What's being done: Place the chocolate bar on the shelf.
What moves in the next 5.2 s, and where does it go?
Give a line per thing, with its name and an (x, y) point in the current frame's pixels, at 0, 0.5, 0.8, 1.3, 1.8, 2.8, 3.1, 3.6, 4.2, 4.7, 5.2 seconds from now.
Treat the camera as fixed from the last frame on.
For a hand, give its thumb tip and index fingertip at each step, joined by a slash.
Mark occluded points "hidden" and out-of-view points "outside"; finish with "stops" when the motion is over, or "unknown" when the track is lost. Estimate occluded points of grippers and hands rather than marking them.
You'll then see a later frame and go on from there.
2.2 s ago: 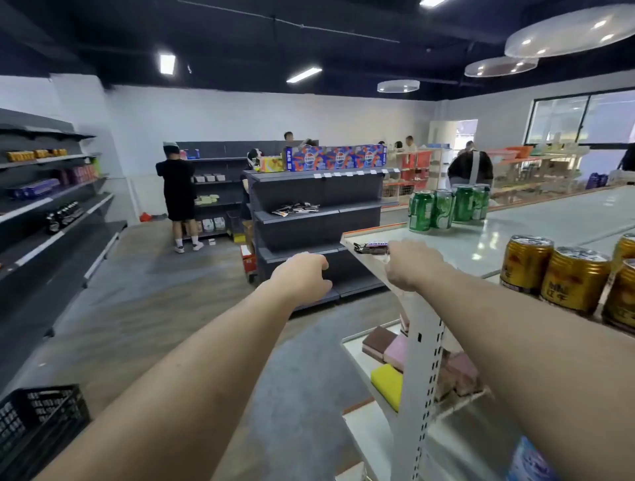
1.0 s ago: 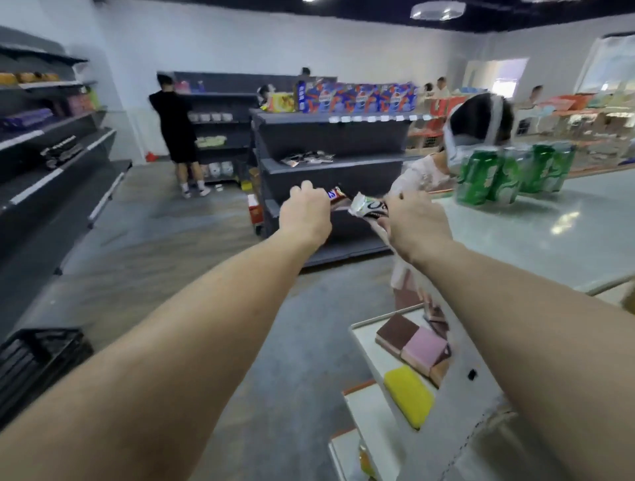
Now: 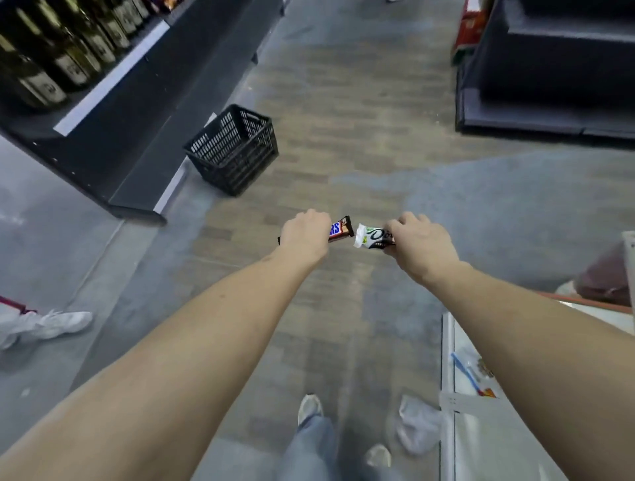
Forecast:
brown Snickers bar with English logo: (330, 231) (309, 199) (323, 168) (360, 97) (390, 32) outside outside outside outside outside outside
white and brown Dove bar: (376, 237) (347, 213) (353, 183) (389, 111) (418, 47) outside outside outside outside outside outside
left hand: (312, 238)/(319, 223) (292, 207)/(302, 198) (306, 176)/(315, 172) (342, 104)/(351, 105) (375, 41)/(383, 42) outside outside outside outside outside outside
right hand: (384, 245)/(391, 230) (354, 217)/(358, 206) (360, 188)/(364, 178) (395, 114)/(402, 112) (418, 50)/(428, 53) outside outside outside outside outside outside

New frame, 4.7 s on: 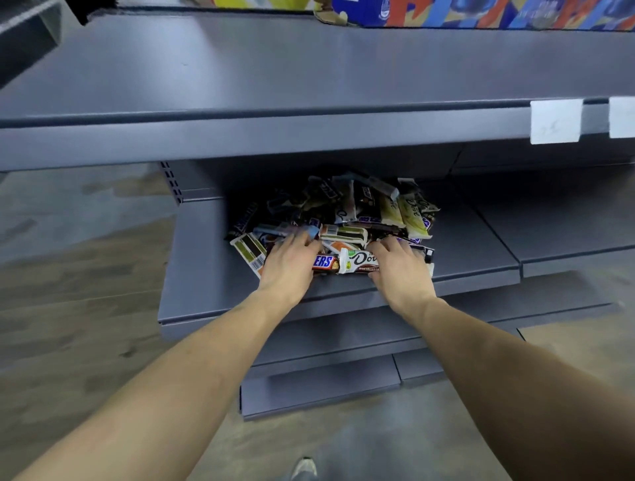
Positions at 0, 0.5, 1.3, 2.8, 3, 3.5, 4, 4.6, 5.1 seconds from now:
brown Snickers bar with English logo: (320, 262) (327, 254) (438, 260) outside outside outside outside outside outside
white and brown Dove bar: (363, 261) (379, 256) (505, 280) outside outside outside outside outside outside
left hand: (305, 264)/(318, 241) (319, 261)/(324, 238) (414, 267)/(434, 242) outside outside outside outside outside outside
right hand: (374, 269)/(371, 242) (385, 268)/(387, 236) (509, 295)/(513, 271) outside outside outside outside outside outside

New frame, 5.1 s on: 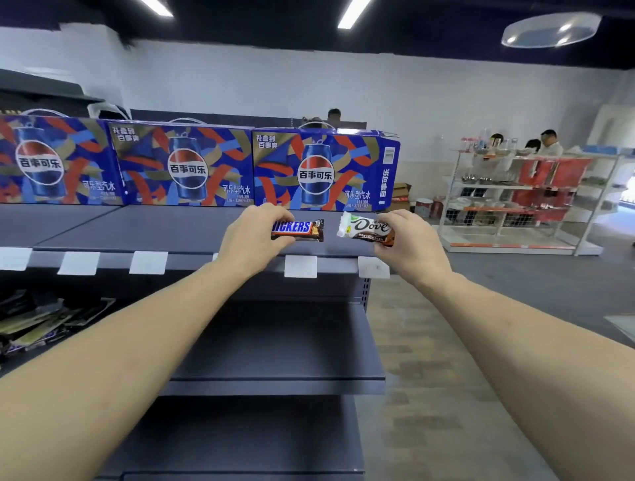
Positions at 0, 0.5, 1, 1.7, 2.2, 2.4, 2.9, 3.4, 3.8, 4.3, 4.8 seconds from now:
brown Snickers bar with English logo: (293, 228) (292, 206) (312, 204) (319, 203) (321, 200) (320, 200) (321, 200) (306, 205) (304, 208) (312, 206) (316, 204)
white and brown Dove bar: (369, 228) (359, 221) (359, 216) (352, 209) (355, 206) (355, 205) (355, 205) (349, 203) (343, 203) (350, 203) (351, 203)
left hand: (294, 235)/(294, 217) (294, 213)/(295, 199) (310, 207)/(309, 199) (318, 204)/(316, 196) (320, 201)/(320, 193) (320, 200)/(319, 193) (322, 205)/(319, 195) (304, 215)/(307, 207) (299, 216)/(305, 204) (306, 209)/(311, 199) (312, 206)/(316, 200)
right hand: (377, 242)/(378, 218) (367, 230)/(367, 213) (363, 223)/(362, 206) (362, 211)/(358, 200) (367, 208)/(363, 197) (367, 208)/(364, 197) (368, 207)/(366, 196) (360, 203)/(357, 196) (347, 204)/(346, 197) (362, 201)/(360, 199) (360, 201)/(361, 199)

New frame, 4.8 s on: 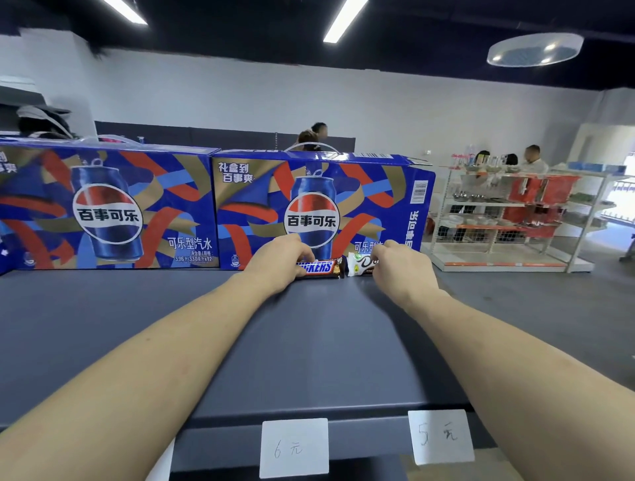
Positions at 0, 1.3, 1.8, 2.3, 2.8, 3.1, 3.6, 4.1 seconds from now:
white and brown Dove bar: (365, 264) (373, 262) (385, 264) stops
left hand: (306, 268)/(313, 257) (283, 263)/(280, 250) (240, 296)/(226, 275) (119, 395)/(104, 359) outside outside outside outside
right hand: (379, 260)/(379, 255) (364, 269)/(362, 265) (283, 290)/(302, 285) (137, 367)/(162, 337) outside outside outside outside

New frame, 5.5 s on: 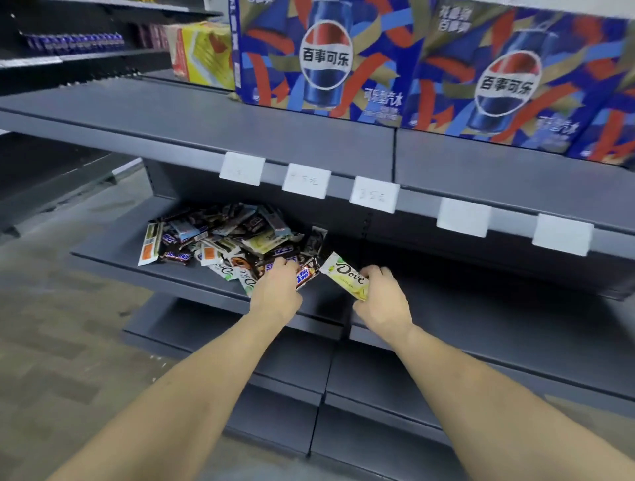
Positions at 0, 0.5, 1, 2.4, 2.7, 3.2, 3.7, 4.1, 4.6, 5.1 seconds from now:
pale yellow Dove bar: (348, 277) (509, 338) outside outside (613, 178) (585, 165) (572, 158) stops
brown Snickers bar with Chinese logo: (301, 276) (451, 340) outside (606, 149) (580, 143) (564, 137) (549, 135) (541, 136) (545, 137) (551, 136)
left hand: (293, 291)/(295, 269) (434, 357)/(440, 331) (608, 371)/(630, 339) (574, 152)/(600, 127) (548, 145)/(567, 126) (541, 138)/(558, 123) (530, 134)/(546, 119) (522, 135)/(542, 122) (534, 139)/(553, 124) (539, 150)/(541, 130)
right hand: (363, 303)/(361, 274) (530, 373)/(531, 335) outside outside outside outside/(621, 145) (633, 160)/(610, 138) outside/(616, 137) (630, 156)/(619, 136) (628, 153)/(618, 132)

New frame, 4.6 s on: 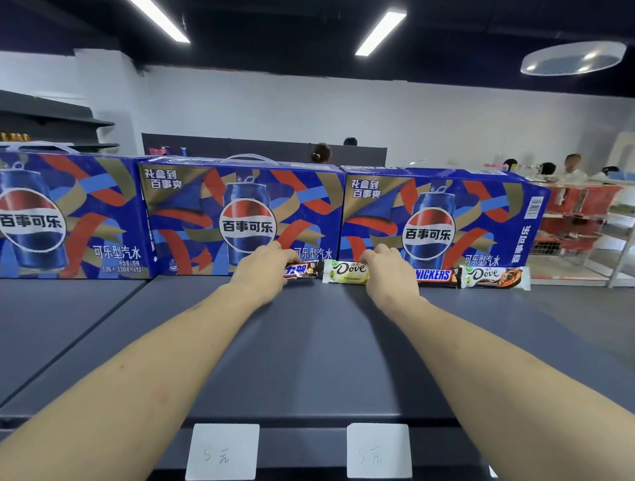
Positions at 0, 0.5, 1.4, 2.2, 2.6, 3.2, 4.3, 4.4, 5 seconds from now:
brown Snickers bar with Chinese logo: (296, 270) (291, 273) (246, 288) (12, 370) outside outside (55, 279) stops
left hand: (286, 274)/(301, 256) (282, 289)/(283, 267) (231, 287)/(227, 306) outside/(8, 346) outside outside (28, 281)/(46, 267) (33, 278)/(50, 265) (30, 275)/(46, 252)
right hand: (377, 276)/(365, 258) (370, 275)/(359, 256) (330, 287)/(321, 272) (199, 337)/(190, 308) (53, 339)/(61, 312) (61, 305)/(69, 287) (144, 262)/(151, 251) (148, 260)/(154, 252) (140, 262)/(148, 252)

